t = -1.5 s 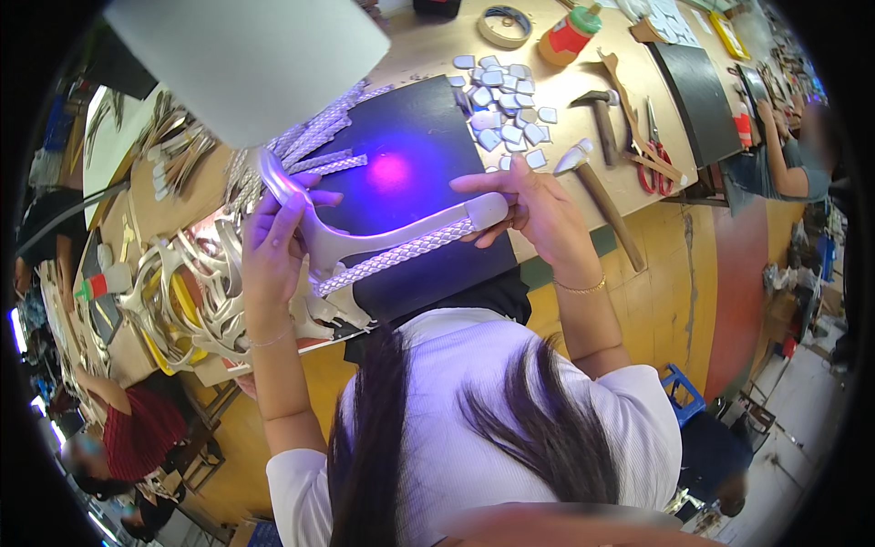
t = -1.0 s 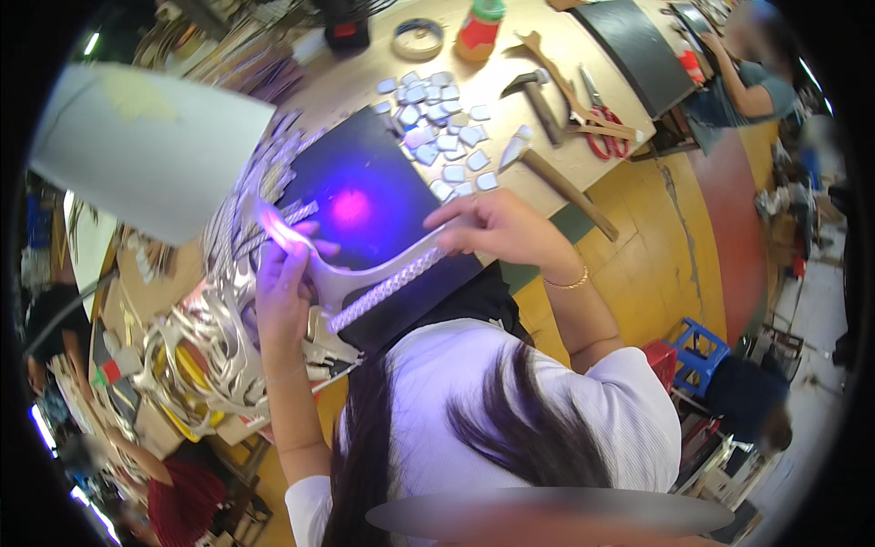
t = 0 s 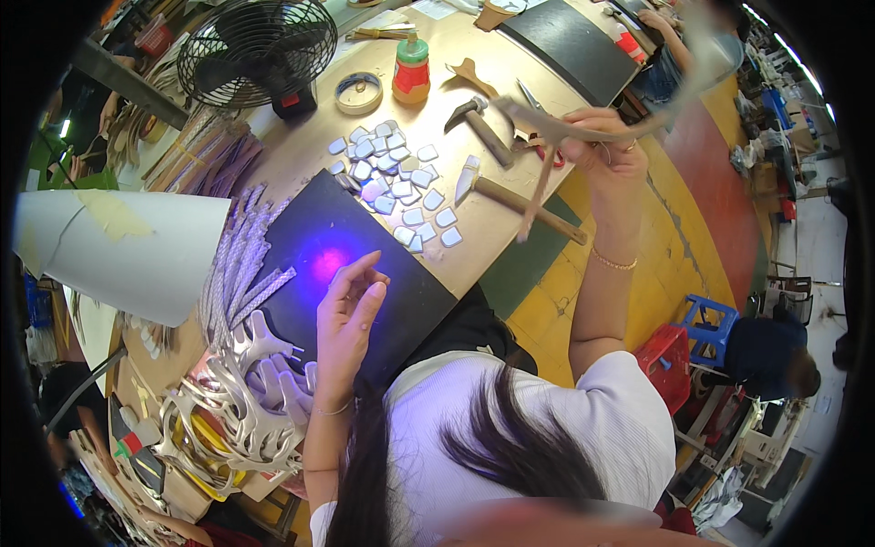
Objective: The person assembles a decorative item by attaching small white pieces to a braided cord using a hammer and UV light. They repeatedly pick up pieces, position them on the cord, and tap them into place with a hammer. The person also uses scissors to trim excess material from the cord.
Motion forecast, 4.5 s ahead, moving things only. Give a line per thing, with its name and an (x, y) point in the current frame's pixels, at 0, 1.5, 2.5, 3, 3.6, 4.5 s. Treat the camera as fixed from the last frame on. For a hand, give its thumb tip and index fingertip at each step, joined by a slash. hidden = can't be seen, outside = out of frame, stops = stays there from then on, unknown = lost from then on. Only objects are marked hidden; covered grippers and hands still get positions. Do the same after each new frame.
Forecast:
silver sandal upper with braided strap and tan backing: (615, 134) (538, 105) (532, 67) (518, 20) (476, 86) (476, 107)
left hand: (379, 285)/(377, 254) (340, 296)/(366, 280) (346, 302)/(353, 286) (339, 305)/(343, 289) (287, 360)/(280, 344) (316, 436)/(294, 429)
right hand: (561, 138)/(569, 125) (551, 97)/(542, 75) (513, 69)/(526, 50) (518, 42)/(524, 16) (480, 110)/(475, 87) (390, 209)/(378, 197)

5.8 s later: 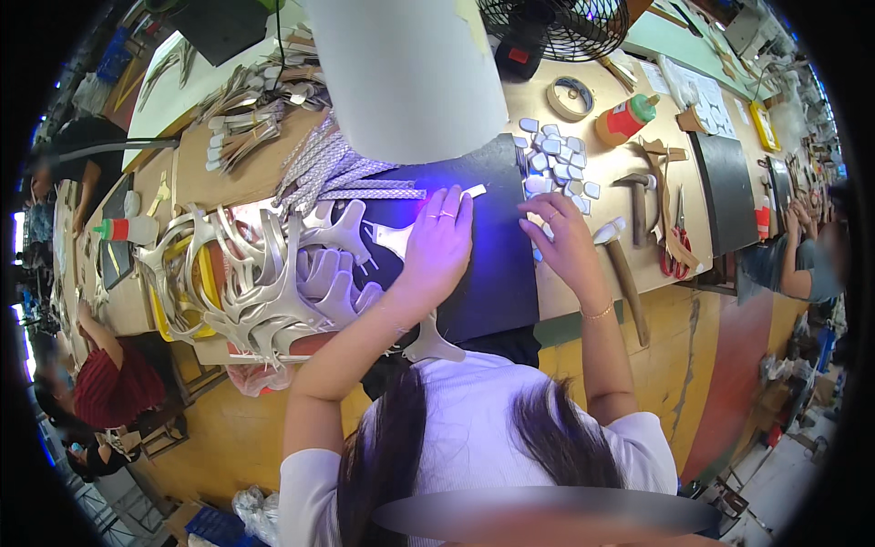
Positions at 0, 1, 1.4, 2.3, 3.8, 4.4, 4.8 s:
silver braided strap: hidden (358, 129) (367, 117) (396, 168) (420, 202) (421, 208) (422, 209)
left hand: (466, 234)/(468, 199) (478, 240)/(467, 205) (478, 242)/(466, 206) (475, 247)/(475, 218) (477, 262)/(466, 229) stops
right hand: (524, 221)/(523, 206) (360, 146)/(352, 146) (372, 131)/(369, 125) (420, 164)/(421, 151) (453, 204)/(453, 197) stops

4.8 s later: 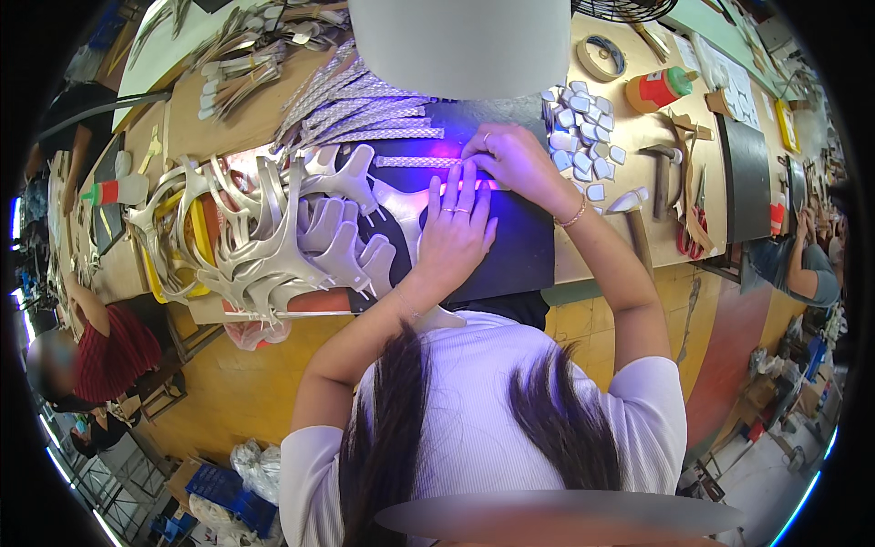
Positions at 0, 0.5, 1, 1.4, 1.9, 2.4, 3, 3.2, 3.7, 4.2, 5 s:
left hand: (492, 223)/(482, 184) (491, 222)/(482, 184) (488, 201)/(481, 185) (487, 191)/(482, 181) (461, 205)/(467, 186) (457, 207)/(468, 188) (462, 207)/(469, 189) (462, 207)/(470, 190) (468, 207)/(479, 176) (476, 201)/(479, 174) (486, 194)/(485, 175)
right hand: (475, 159)/(468, 153) (500, 155)/(493, 147) (499, 165)/(493, 161) (498, 169)/(494, 166) (490, 168)/(487, 165) (492, 170)/(489, 165) (492, 169)/(489, 164) (493, 169)/(491, 164) (494, 170)/(491, 164) (582, 136)/(580, 125) (628, 151)/(625, 130)

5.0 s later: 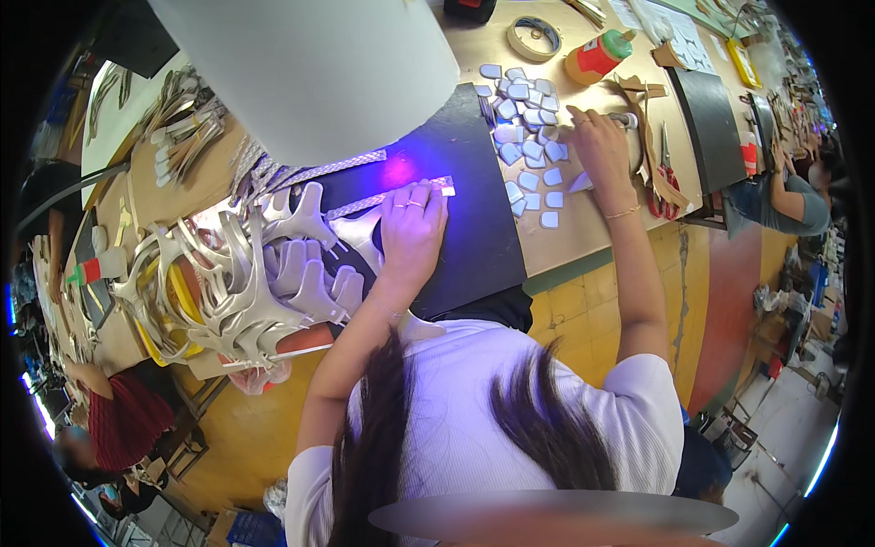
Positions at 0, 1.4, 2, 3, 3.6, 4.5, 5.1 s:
left hand: (443, 202)/(437, 185) (442, 214)/(437, 191) (443, 217)/(438, 190) (445, 230)/(452, 198) (449, 229)/(454, 197) stops
right hand: (580, 126)/(572, 106) (462, 186)/(464, 182) (459, 190)/(465, 181) (458, 188)/(466, 179) (463, 187)/(467, 179) (460, 179)/(466, 174) (458, 176)/(466, 167)

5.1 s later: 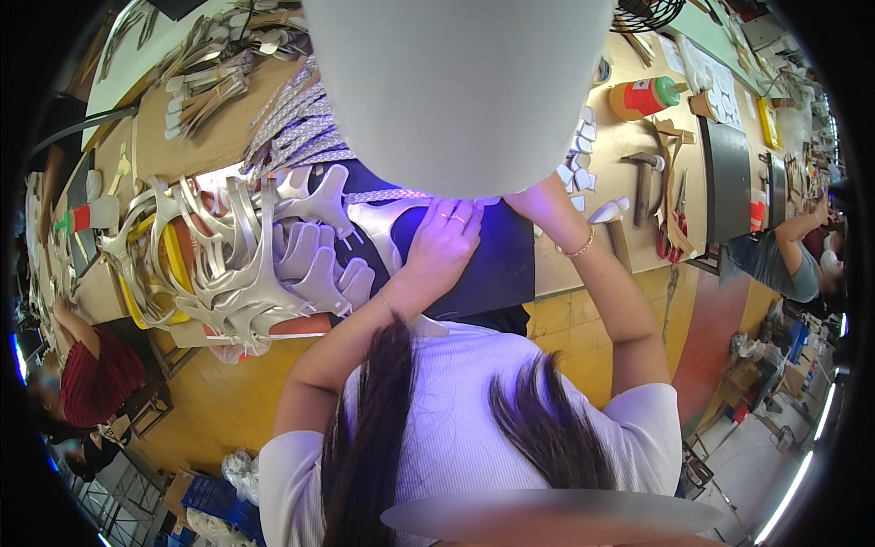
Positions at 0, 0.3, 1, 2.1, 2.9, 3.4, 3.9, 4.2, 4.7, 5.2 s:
wooden-handled hammer with white-wrapped head: (619, 250) (619, 250) (619, 250) (537, 231) (539, 241) (541, 243) (553, 246) (553, 249) (540, 256) (538, 246)
right hand: (484, 184)/(494, 176) (482, 174)/(499, 165) (603, 188)/(614, 180) (518, 205)/(514, 185) (513, 211)/(507, 186) (511, 216)/(510, 183) (515, 224)/(516, 189) (517, 227)/(520, 192) (511, 232)/(510, 196) (514, 211)/(509, 177)

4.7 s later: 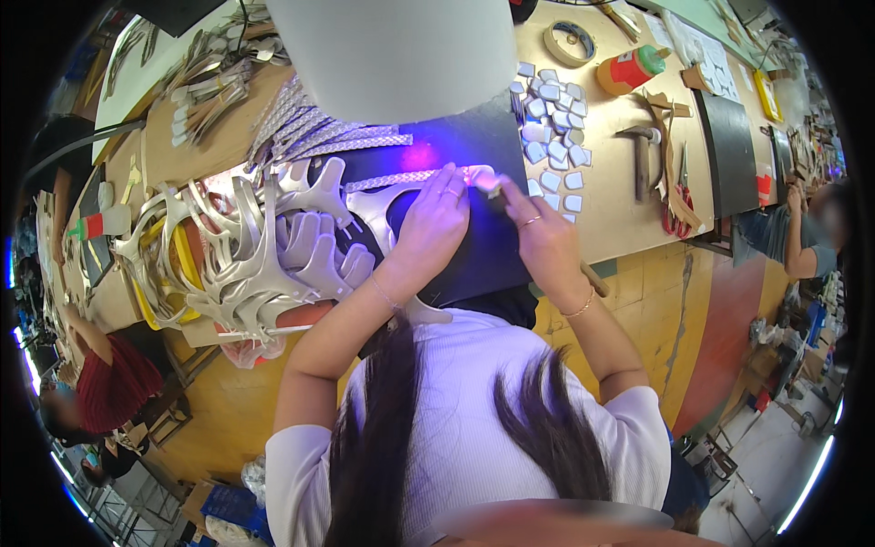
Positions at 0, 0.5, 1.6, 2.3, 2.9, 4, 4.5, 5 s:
silver branched sandal upper with tan backing: (373, 208) (373, 207) (363, 222) (268, 242) (393, 224) (397, 210) stops
silver braided strap: (409, 176) (408, 176) (408, 161) (282, 181) (440, 239) (422, 232) stops
small silver-white end tab: (480, 175) (479, 177) (477, 138) (320, 109) (508, 236) (509, 224) stops
wooden-handled hammer with white-wrapped head: (533, 226) (530, 215) (601, 207) (614, 200) (587, 240) (567, 267) (571, 255) (569, 259)
left hand: (461, 207)/(462, 184) (463, 204)/(461, 185) (420, 184)/(417, 170) (268, 242)/(250, 216) (450, 257)/(463, 233) (478, 248)/(489, 226) stops
right hand: (508, 211)/(503, 174) (509, 189)/(501, 157) (584, 193)/(581, 164) (606, 188)/(602, 163) (573, 225)/(571, 197) (544, 259)/(543, 224) (543, 246)/(542, 215) (553, 243)/(542, 214)

